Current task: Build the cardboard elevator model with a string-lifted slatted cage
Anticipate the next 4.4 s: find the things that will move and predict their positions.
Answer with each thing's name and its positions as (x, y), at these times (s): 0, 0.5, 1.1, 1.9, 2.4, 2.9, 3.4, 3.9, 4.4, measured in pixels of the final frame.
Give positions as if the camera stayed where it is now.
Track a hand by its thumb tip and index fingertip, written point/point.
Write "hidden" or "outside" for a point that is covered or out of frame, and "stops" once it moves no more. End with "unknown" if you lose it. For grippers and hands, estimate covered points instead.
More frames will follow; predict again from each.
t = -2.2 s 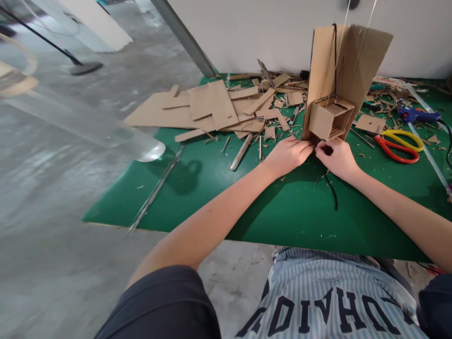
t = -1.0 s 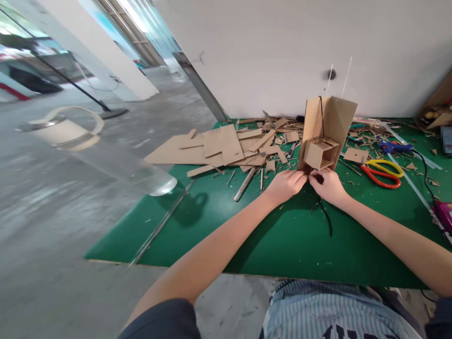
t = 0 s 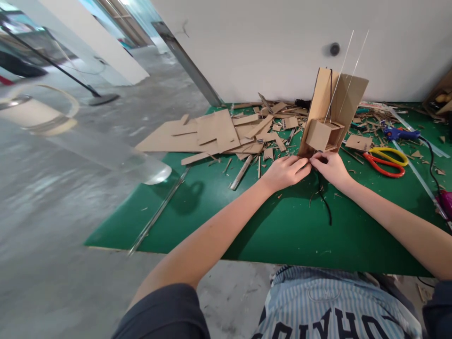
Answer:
cardboard elevator shaft: (333, 108) (334, 107) (331, 108) (331, 108) (325, 109) (316, 113) stops
slatted cardboard cage: (324, 136) (325, 136) (322, 138) (322, 137) (319, 140) (316, 144) stops
right hand: (311, 160)/(311, 165) (311, 160)/(312, 167) (311, 163)/(310, 168) (310, 162)/(309, 167) (309, 165)/(308, 170) (310, 173)/(310, 174) (311, 177)/(307, 178) stops

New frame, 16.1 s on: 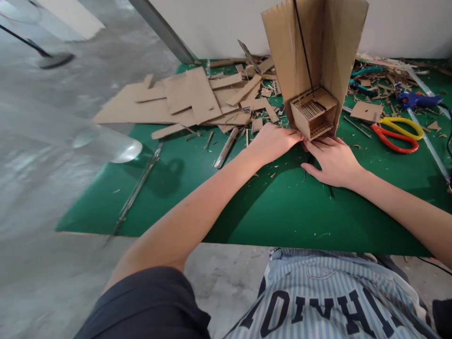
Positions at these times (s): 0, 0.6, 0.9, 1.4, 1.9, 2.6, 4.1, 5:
cardboard elevator shaft: (315, 64) (315, 65) (315, 67) (313, 67) (309, 68) (312, 70) (313, 67) (307, 74)
left hand: (293, 138)/(298, 142) (293, 140)/(300, 140) (293, 142)/(298, 139) (307, 139)/(299, 141) (302, 139)/(295, 139) (292, 137)/(287, 133) (312, 21)/(288, 7) (327, 168)/(320, 166)
right hand: (304, 164)/(304, 144) (307, 161)/(305, 143) (311, 164)/(306, 145) (333, 159)/(323, 161) (343, 138)/(334, 135) (339, 128)/(338, 107) (335, 131)/(335, 133) (331, 135)/(328, 131)

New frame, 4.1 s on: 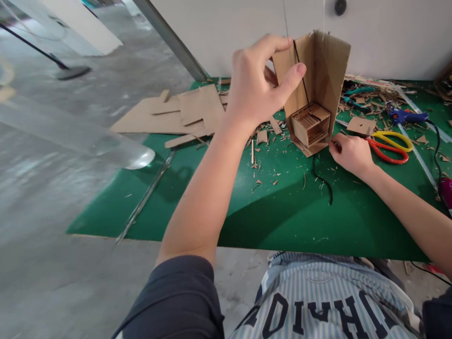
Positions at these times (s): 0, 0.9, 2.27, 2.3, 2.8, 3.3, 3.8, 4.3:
cardboard elevator shaft: (313, 90) (307, 94) (301, 90) (301, 90) (300, 93) (301, 91) (303, 93) (305, 93)
slatted cardboard cage: (311, 125) (311, 125) (299, 129) (299, 129) (299, 130) (300, 127) stops
left hand: (312, 65)/(293, 48) (325, 176)/(319, 174) (311, 159)/(315, 155) (310, 158)/(313, 156) (298, 138)/(276, 121) (295, 131)/(282, 118) (311, 129)/(290, 87) (311, 125)/(292, 92)
right hand: (332, 143)/(333, 145) (329, 146)/(326, 143) (325, 149)/(321, 142) (325, 149)/(321, 142) (318, 152)/(322, 141) (316, 146)/(324, 142) (318, 148)/(325, 144) (321, 144)/(326, 144)

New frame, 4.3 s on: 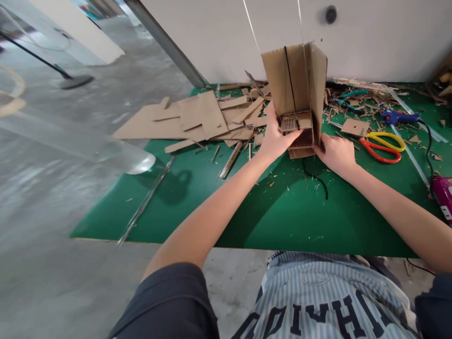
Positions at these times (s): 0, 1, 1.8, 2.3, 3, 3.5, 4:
black string: (290, 80) (290, 80) (290, 81) (284, 62) (277, 58) (276, 49) (270, 40)
left hand: (305, 127)/(286, 96) (265, 94)/(279, 103) (271, 59)/(279, 64) (267, 21)/(270, 31) (259, 14)/(261, 22) outside/(261, 12) outside
right hand: (316, 145)/(321, 145) (318, 144)/(322, 146) (319, 144)/(323, 146) (317, 142)/(320, 146) (308, 145)/(319, 145) (314, 137)/(314, 137) (313, 137)/(314, 137)

